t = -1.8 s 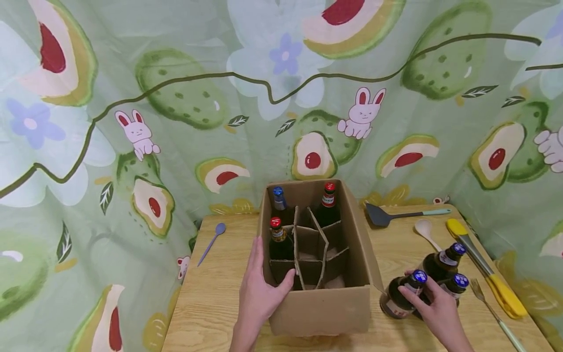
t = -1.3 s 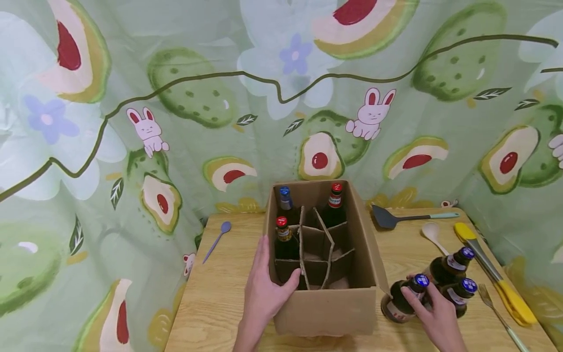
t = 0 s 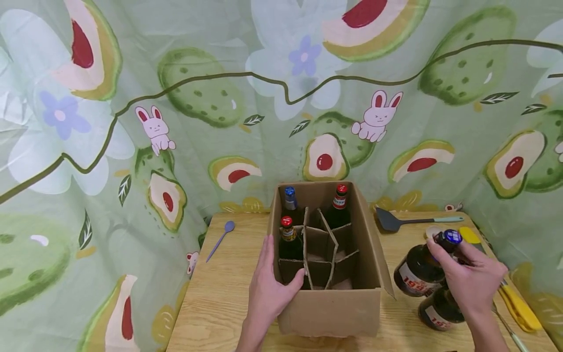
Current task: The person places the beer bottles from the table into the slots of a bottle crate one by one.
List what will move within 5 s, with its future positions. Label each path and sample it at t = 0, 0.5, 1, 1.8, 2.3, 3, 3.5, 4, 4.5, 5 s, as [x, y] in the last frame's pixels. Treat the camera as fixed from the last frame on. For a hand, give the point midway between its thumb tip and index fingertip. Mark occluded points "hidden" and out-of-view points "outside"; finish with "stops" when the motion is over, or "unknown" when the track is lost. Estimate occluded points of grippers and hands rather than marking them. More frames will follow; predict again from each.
brown beer bottle with blue cap: [425, 266] [416, 224] [363, 206] [327, 223] [322, 235] [321, 245] stops
right hand: [431, 240] [420, 192] [361, 175] [321, 198] [317, 218] [318, 238] [320, 241] [319, 239] [314, 226] [380, 240]

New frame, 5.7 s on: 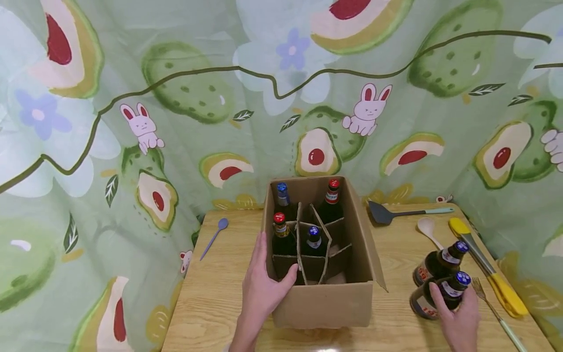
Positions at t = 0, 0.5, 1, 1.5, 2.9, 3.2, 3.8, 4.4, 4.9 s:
brown beer bottle with blue cap: [438, 296] [439, 297] [434, 300] [432, 300] [420, 300] [419, 299] [419, 296] [436, 236] [377, 213]
right hand: [439, 278] [438, 280] [436, 285] [432, 287] [422, 282] [422, 281] [427, 277] [446, 204] [378, 172]

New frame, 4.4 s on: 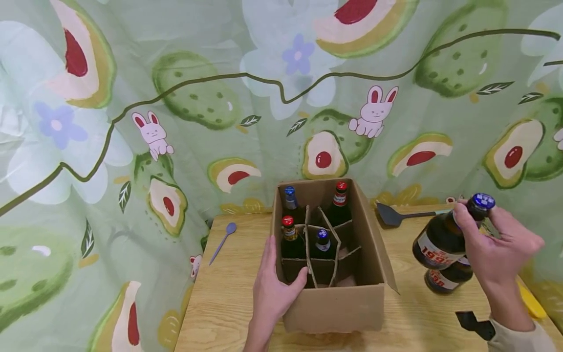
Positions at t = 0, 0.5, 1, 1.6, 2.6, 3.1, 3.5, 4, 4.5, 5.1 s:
brown beer bottle with blue cap: [448, 237] [388, 212] [313, 232] [290, 254] [292, 266] [292, 271] stops
right hand: [458, 203] [386, 173] [304, 207] [285, 240] unknown

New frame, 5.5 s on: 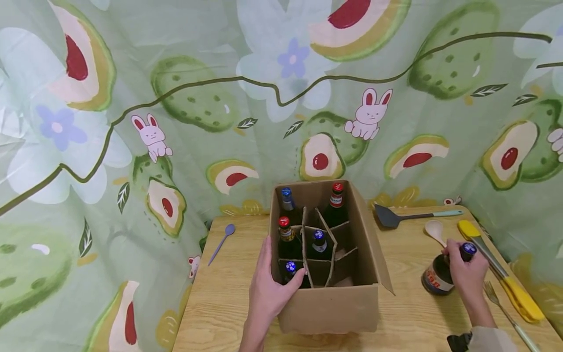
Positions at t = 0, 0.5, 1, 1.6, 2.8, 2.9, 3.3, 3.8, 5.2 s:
brown beer bottle with blue cap: [445, 272] [445, 275] [444, 278] [442, 279] [438, 290] [437, 290] [441, 271] [424, 240] [338, 270]
right hand: [444, 242] [450, 248] [453, 250] [454, 253] [453, 261] [453, 260] [462, 244] [472, 216] [339, 265]

